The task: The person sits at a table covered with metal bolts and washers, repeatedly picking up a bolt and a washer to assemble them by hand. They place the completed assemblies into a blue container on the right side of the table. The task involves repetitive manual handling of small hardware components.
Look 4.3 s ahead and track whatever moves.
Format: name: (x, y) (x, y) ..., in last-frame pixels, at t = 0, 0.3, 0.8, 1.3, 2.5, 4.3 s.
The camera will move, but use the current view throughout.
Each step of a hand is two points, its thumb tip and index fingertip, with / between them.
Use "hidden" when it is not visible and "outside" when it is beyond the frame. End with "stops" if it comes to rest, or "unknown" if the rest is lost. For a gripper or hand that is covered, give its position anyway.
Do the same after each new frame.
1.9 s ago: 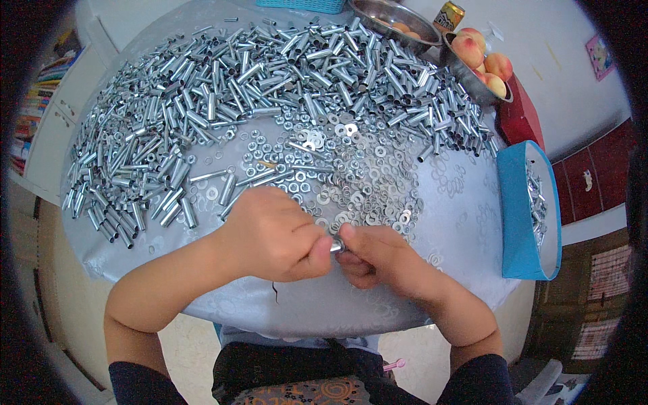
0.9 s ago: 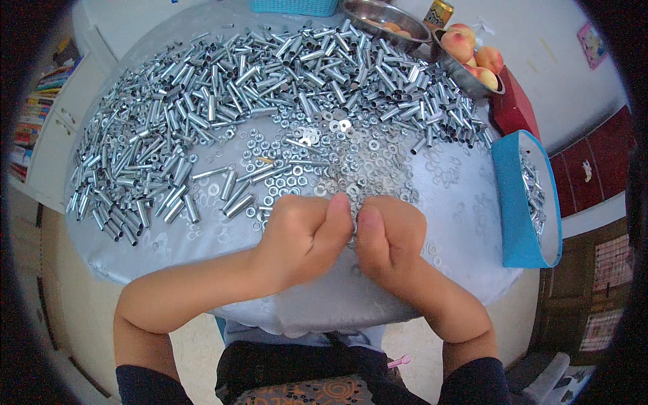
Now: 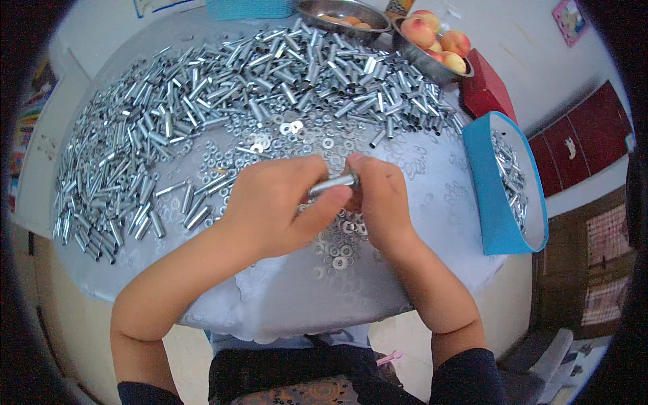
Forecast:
assembled silver sleeve anchor bolt: (333, 184) (535, 134) hidden hidden hidden hidden
silver threaded bolt: hidden hidden (239, 222) (239, 222) (255, 235) (329, 185)
left hand: (334, 189)/(312, 192) (276, 171)/(278, 184) (238, 152)/(238, 154) (231, 180)/(239, 166) (221, 171)/(233, 147) (177, 125)/(160, 103)
right hand: (358, 153)/(351, 183) (514, 135)/(510, 156) (401, 123)/(408, 154) (295, 221)/(297, 217) (285, 249)/(276, 239) (344, 157)/(301, 161)

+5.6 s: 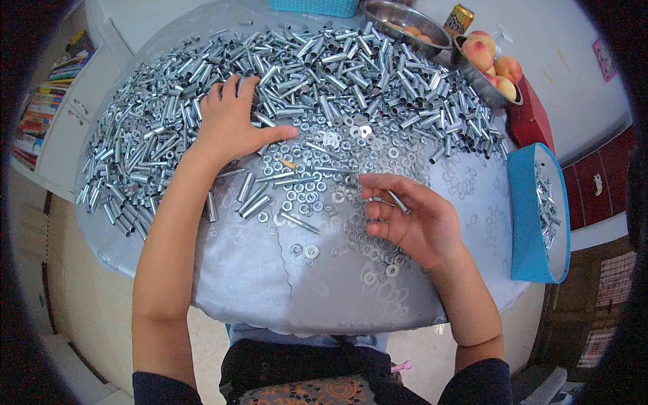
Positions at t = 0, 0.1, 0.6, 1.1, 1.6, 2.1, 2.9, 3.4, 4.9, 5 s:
silver threaded bolt: (398, 201) (398, 201) (400, 200) (399, 200) (391, 195) (367, 202) (361, 215) (359, 214) (365, 192) (364, 191)
left hand: (286, 134)/(250, 79) (287, 136)/(250, 85) (281, 140)/(258, 108) (285, 138)/(266, 95) (282, 142)/(264, 115) (276, 120)/(272, 110) (269, 116)/(275, 101) (277, 145)/(272, 117) (347, 197)/(342, 171) (347, 199)/(346, 166)
right hand: (404, 181)/(366, 178) (404, 181)/(366, 177) (405, 179)/(371, 179) (405, 178)/(370, 180) (377, 209)/(368, 179) (366, 218)/(356, 187) (365, 222)/(351, 207) (363, 223)/(350, 208) (373, 205)/(369, 187) (374, 204)/(370, 185)

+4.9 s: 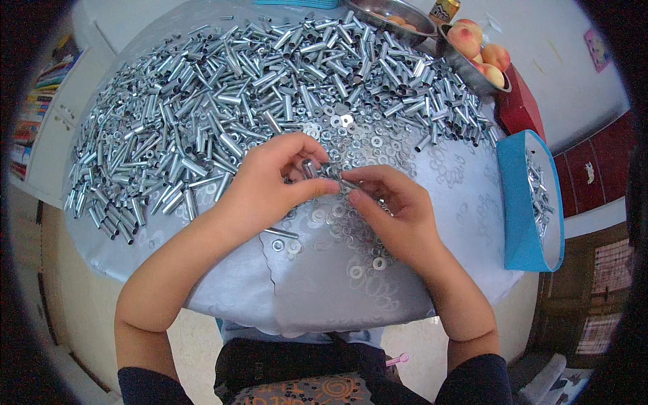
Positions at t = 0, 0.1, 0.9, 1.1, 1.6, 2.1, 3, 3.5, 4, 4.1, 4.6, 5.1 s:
silver threaded bolt: (346, 183) (345, 182) (379, 205) (376, 203) (367, 208) (360, 193) (335, 171) (321, 159) (329, 157) (329, 156) (326, 155) (329, 161)
silver metal sleeve: (309, 169) (314, 172) hidden hidden hidden hidden hidden (326, 164) (332, 160) (331, 158) (327, 156) (330, 161)
flat silver washer: hidden hidden hidden hidden hidden hidden hidden hidden hidden hidden (315, 222) (359, 180)
left hand: (327, 189)/(321, 162) (328, 191)/(325, 157) (341, 210)/(361, 149) (344, 222)/(370, 157) (337, 218)/(374, 155) (336, 222)/(369, 143) (330, 196)/(345, 148) (320, 147)/(310, 127) (318, 140)/(310, 128) (317, 139)/(310, 128) (312, 135)/(310, 128) (310, 139)/(318, 139)
right hand: (355, 197)/(350, 177) (356, 195)/(351, 176) (351, 209)/(355, 181) (349, 209)/(359, 175) (346, 214)/(352, 178) (359, 209)/(363, 166) (372, 199)/(371, 170) (334, 228)/(329, 205) (325, 227)/(327, 211) (325, 226)/(328, 212) (326, 223)/(328, 208) (360, 190)/(369, 178)

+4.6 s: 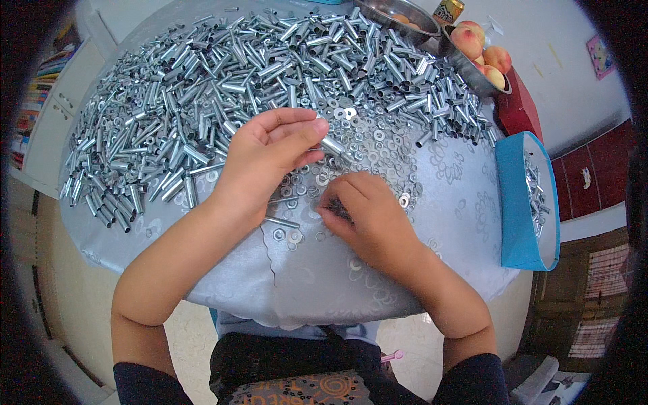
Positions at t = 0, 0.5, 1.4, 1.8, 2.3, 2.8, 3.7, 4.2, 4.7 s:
silver threaded bolt: (332, 145) (334, 151) (345, 161) (345, 161) (343, 163) (355, 175) (321, 155) (338, 173) (342, 181)
silver metal sleeve: (333, 146) (335, 152) (345, 161) (345, 161) (343, 163) (355, 175) (319, 156) (337, 173) (342, 181)
flat silver washer: (317, 213) (364, 171) (372, 171) (366, 168) (363, 171) (375, 175) (334, 153) (349, 173) (354, 181)
left hand: (319, 124)/(317, 118) (317, 129)/(324, 129) (327, 144)/(333, 145) (326, 142)/(334, 144) (326, 143)/(333, 144) (342, 152)/(351, 162) (320, 129)/(296, 176) (335, 140)/(319, 191) (342, 150)/(324, 200)
right hand: (329, 214)/(331, 199) (365, 181)/(374, 169) (378, 174)/(377, 164) (374, 176)/(373, 166) (370, 180)/(375, 168) (377, 180)/(385, 167) (368, 197)/(368, 187) (371, 191)/(372, 176) (370, 189)/(375, 166)

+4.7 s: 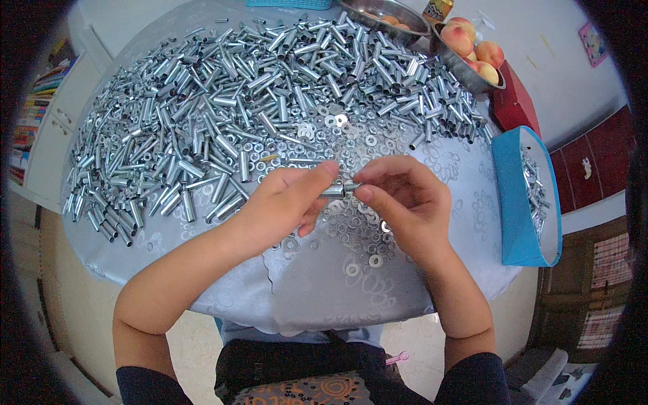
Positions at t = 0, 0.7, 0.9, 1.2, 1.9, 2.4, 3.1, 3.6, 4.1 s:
silver threaded bolt: (332, 189) (329, 193) (322, 190) (315, 179) (323, 182) (329, 191) (331, 194) stops
silver metal sleeve: (332, 189) (329, 193) (322, 190) (314, 179) (322, 182) (329, 191) (331, 194) stops
flat silver washer: (344, 189) (344, 192) (337, 190) (328, 177) (337, 181) (341, 191) (343, 195) stops
small silver lock washer: (353, 187) (349, 194) (341, 191) (331, 177) (340, 181) (344, 191) hidden hidden hidden
silver hex nut: hidden hidden hidden hidden (356, 179) (352, 193) (351, 196) stops
left hand: (331, 159)/(315, 209) (332, 159)/(320, 208) (326, 156)/(308, 202) (317, 150)/(301, 190) (324, 155)/(300, 194) (328, 158)/(313, 206) (322, 160)/(312, 212) (325, 169)/(313, 218) (325, 171)/(308, 218)
right hand: (360, 196)/(364, 174) (354, 207)/(353, 180) (352, 215)/(346, 181) (365, 191)/(364, 168) (361, 186)/(365, 174) (355, 207)/(361, 181) (351, 210)/(352, 184) (352, 212)/(354, 188) (348, 219)/(351, 193)

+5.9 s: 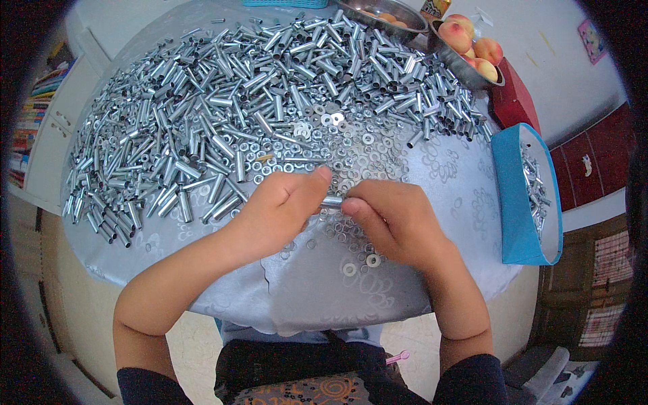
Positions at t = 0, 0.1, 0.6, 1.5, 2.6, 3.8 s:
left hand: (325, 174)/(305, 219) (325, 173)/(305, 220) (325, 175)/(305, 219) (326, 178)/(305, 223) (318, 164)/(306, 221) (316, 187)/(302, 201)
right hand: (341, 219)/(351, 193) (343, 217)/(349, 191) (340, 219)/(346, 199) (340, 225)/(342, 203) (340, 226)/(344, 212) (343, 210)/(349, 240)

